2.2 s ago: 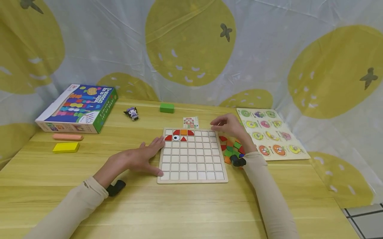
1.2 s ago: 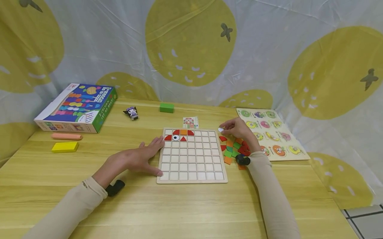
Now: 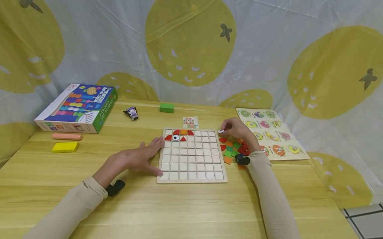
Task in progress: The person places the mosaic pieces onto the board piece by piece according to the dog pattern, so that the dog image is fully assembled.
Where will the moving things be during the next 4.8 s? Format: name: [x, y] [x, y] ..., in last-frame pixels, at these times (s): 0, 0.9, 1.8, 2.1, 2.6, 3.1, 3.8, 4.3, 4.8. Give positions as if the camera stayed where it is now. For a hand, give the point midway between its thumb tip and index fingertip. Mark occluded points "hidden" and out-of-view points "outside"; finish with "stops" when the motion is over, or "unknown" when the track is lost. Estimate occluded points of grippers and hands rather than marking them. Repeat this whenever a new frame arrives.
white eye tile: [221, 131] [204, 135] [191, 138] stops
red quarter-circle tile: [223, 140] [223, 140] [223, 140] [223, 140] [223, 140] [223, 140] [223, 140] [223, 139] [208, 137]
right hand: [218, 133] [201, 134] [190, 137] [191, 135] [211, 134] [220, 141] [220, 141] [220, 138] [205, 136]

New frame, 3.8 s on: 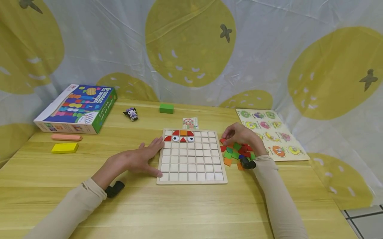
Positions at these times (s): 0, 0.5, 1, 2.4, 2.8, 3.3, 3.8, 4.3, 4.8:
red quarter-circle tile: [223, 141] [223, 139] [208, 137] [198, 139] stops
right hand: [220, 142] [219, 138] [205, 136] [196, 139] [196, 139] [212, 129] [230, 130] [229, 134] [230, 135]

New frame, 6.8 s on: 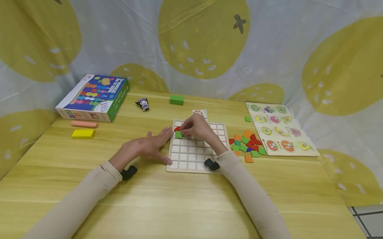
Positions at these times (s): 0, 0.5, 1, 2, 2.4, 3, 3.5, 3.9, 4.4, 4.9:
red quarter-circle tile: [231, 141] [231, 141] [231, 141] [231, 141] [231, 141] [232, 140] [228, 136] [219, 137] [204, 135] [190, 135]
right hand: [176, 132] [175, 131] [176, 130] [228, 129] [228, 140] [227, 140] [222, 133] [214, 134] [199, 133] [187, 136]

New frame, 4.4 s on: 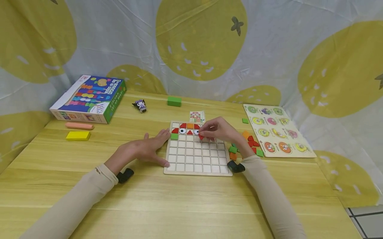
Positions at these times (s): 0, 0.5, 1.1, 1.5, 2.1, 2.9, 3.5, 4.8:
red quarter-circle tile: [202, 137] [187, 136] [183, 138] stops
right hand: [196, 135] [185, 137] [179, 136] [179, 134] [181, 133] [197, 127] [188, 132] [181, 141]

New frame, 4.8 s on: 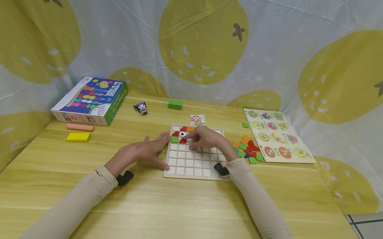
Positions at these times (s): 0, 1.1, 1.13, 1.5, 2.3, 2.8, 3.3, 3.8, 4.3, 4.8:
right hand: [182, 144] [232, 140] [232, 140] [233, 143] [238, 147] [242, 142] [241, 143] [246, 148] [246, 151] [244, 147]

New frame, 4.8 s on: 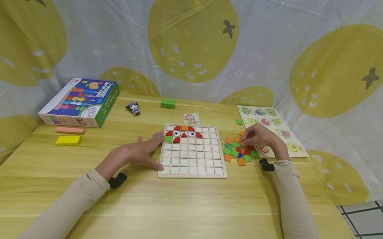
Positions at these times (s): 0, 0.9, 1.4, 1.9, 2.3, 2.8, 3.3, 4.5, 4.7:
red quarter-circle tile: [242, 144] [198, 139] [194, 141] stops
right hand: [238, 144] [194, 139] [189, 139] [188, 139] [188, 140] [188, 139] [192, 141] [189, 139] [190, 139]

